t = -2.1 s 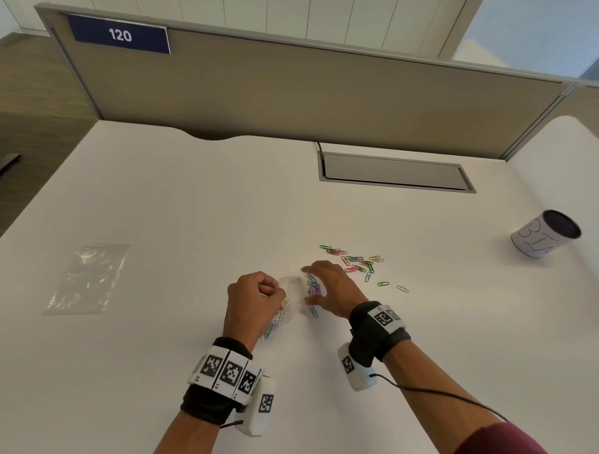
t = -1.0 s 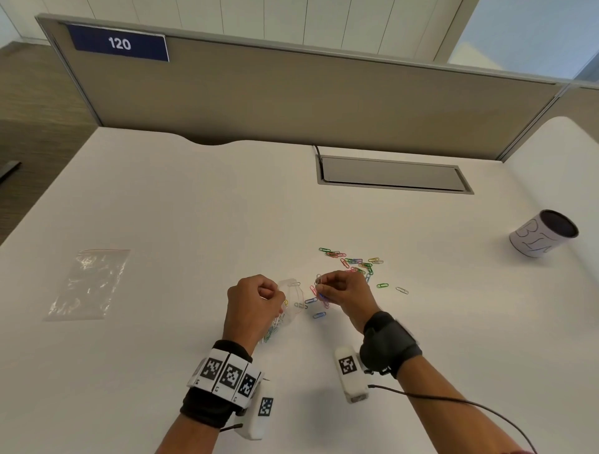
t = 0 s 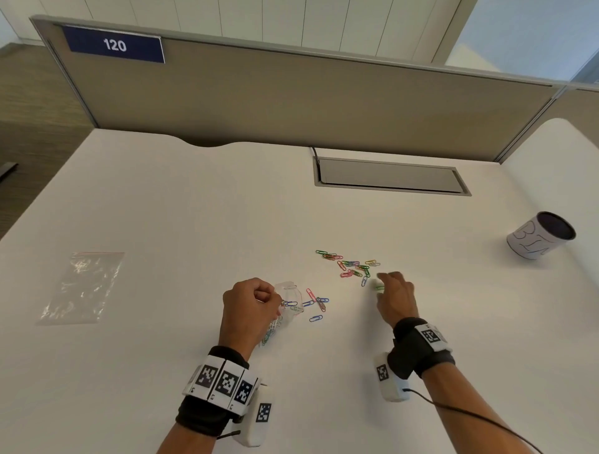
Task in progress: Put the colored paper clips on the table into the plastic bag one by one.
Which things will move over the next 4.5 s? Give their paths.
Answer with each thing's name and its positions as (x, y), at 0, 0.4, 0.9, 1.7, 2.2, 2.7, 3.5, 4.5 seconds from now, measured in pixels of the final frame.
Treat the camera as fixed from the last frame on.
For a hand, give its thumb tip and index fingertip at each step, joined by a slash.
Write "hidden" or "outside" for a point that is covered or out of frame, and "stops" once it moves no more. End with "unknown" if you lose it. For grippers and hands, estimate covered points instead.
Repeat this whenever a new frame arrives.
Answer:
bunch of colored paper clips: (352, 267) (346, 268) (331, 275) (344, 287) (332, 296) (325, 295) (349, 301) (329, 299)
right hand: (385, 296)/(377, 281) (371, 280)/(360, 264) (346, 276)/(335, 259) (292, 314)/(283, 303) (326, 312)/(325, 282) (336, 293)/(332, 298) (286, 298)/(285, 294) (336, 312)/(338, 291)

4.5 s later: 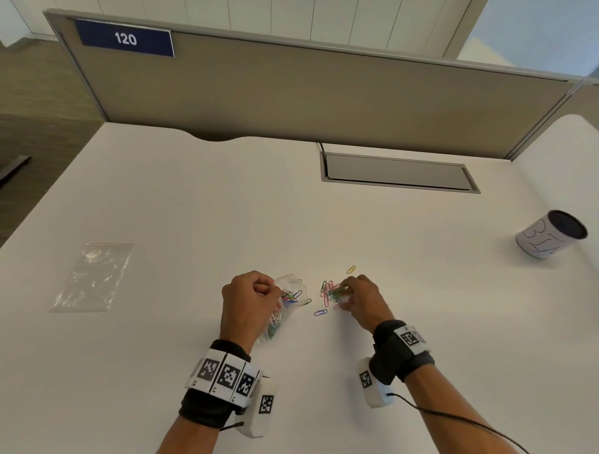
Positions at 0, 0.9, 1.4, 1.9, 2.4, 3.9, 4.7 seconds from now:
clear zip bag with paper clips: (283, 307) (281, 305) (282, 306) (279, 309) (280, 305) (295, 306) (293, 307)
bunch of colored paper clips: (334, 293) (331, 302) (313, 277) (285, 300) (280, 300) (293, 311) (291, 308)
left hand: (275, 287)/(275, 287) (272, 286)/(272, 285) (275, 287)/(274, 285) (272, 286)/(271, 284) (267, 287)/(265, 287) (287, 291)/(286, 292) (287, 287)/(287, 288)
right hand: (341, 306)/(343, 286) (335, 297)/(329, 296) (303, 283)/(302, 277) (291, 287)/(289, 280) (304, 275)/(304, 276) (337, 299)/(334, 301) (306, 283)/(297, 285)

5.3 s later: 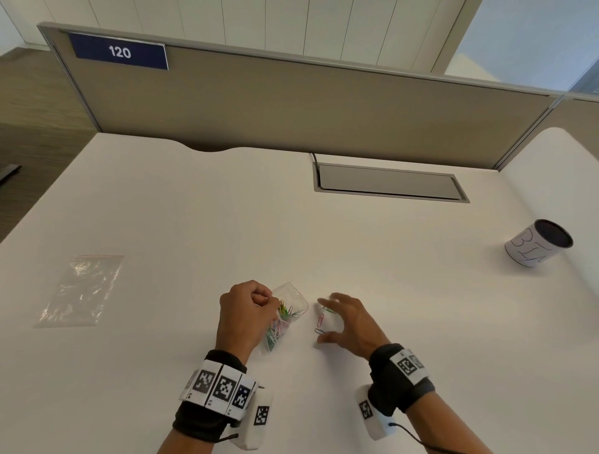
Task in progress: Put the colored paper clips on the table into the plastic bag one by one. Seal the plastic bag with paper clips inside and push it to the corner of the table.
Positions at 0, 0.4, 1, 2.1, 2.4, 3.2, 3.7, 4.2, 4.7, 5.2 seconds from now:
clear zip bag with paper clips: (284, 316) (284, 316) (283, 316) (277, 314) (277, 315) (282, 317) (285, 318) (278, 319) (292, 317) (304, 322)
bunch of colored paper clips: (281, 320) (282, 319) (281, 320) (277, 313) (277, 314) (281, 320) (283, 321) (277, 324) (299, 326) (305, 327)
left hand: (272, 299)/(272, 299) (274, 300)/(274, 298) (275, 299)/(274, 298) (261, 300)/(261, 299) (263, 301)/(262, 299) (272, 302)/(271, 301) (277, 302)/(274, 300) (270, 300)/(266, 296) (295, 317)/(289, 294) (279, 306)/(280, 291)
right hand: (318, 338)/(320, 302) (323, 320)/(321, 321) (325, 320)/(323, 318) (303, 304)/(303, 300) (301, 312)/(303, 307) (322, 318)/(325, 318) (311, 294)/(312, 292) (286, 318)/(286, 316) (302, 311)/(305, 314) (320, 305)/(321, 306)

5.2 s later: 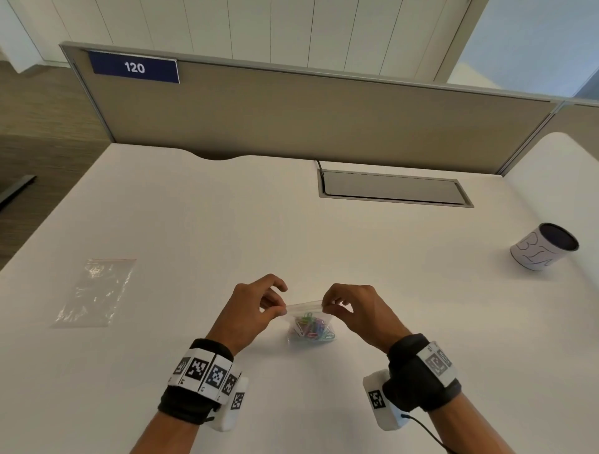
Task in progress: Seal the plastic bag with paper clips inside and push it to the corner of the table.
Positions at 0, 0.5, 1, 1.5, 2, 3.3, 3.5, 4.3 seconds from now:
clear zip bag with paper clips: (310, 323) (313, 305) (307, 306) (319, 312) (310, 314) (310, 311) (315, 316) (319, 313)
bunch of colored paper clips: (311, 328) (316, 311) (305, 316) (323, 318) (311, 321) (310, 316) (315, 323) (319, 320)
left hand: (285, 307)/(286, 292) (295, 300)/(292, 283) (293, 289)/(293, 285) (316, 300)/(310, 293) (318, 295)/(311, 295) (313, 298)/(309, 296) (314, 303)/(310, 298) (302, 296)/(301, 295)
right hand: (325, 306)/(326, 308) (326, 294)/(333, 285) (334, 286)/(346, 273) (323, 292)/(345, 281) (320, 293)/(333, 276) (321, 294)/(327, 275) (318, 298)/(325, 279) (328, 293)/(340, 285)

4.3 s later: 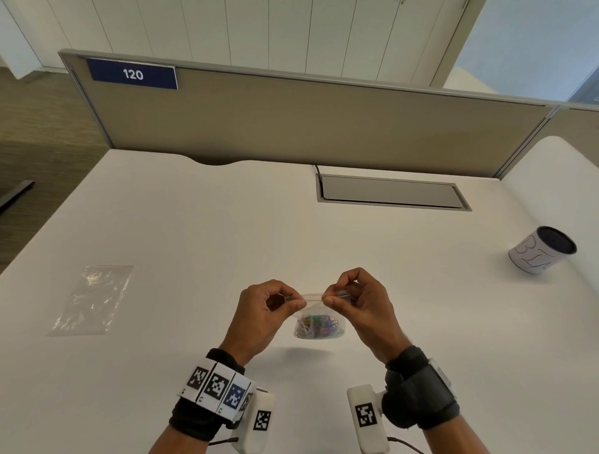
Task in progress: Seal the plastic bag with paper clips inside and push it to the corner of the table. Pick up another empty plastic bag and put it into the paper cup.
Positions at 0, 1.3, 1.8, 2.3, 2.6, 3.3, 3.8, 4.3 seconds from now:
clear zip bag with paper clips: (318, 318) (306, 313) (298, 290) (294, 207) (295, 203) (298, 193) stops
bunch of colored paper clips: (318, 326) (297, 321) (296, 296) (295, 213) (297, 209) (301, 199) stops
left hand: (301, 303)/(299, 302) (301, 284)/(301, 287) (295, 250)/(293, 242) unknown
right hand: (327, 299)/(339, 291) (325, 288)/(327, 274) (317, 255)/(317, 253) unknown

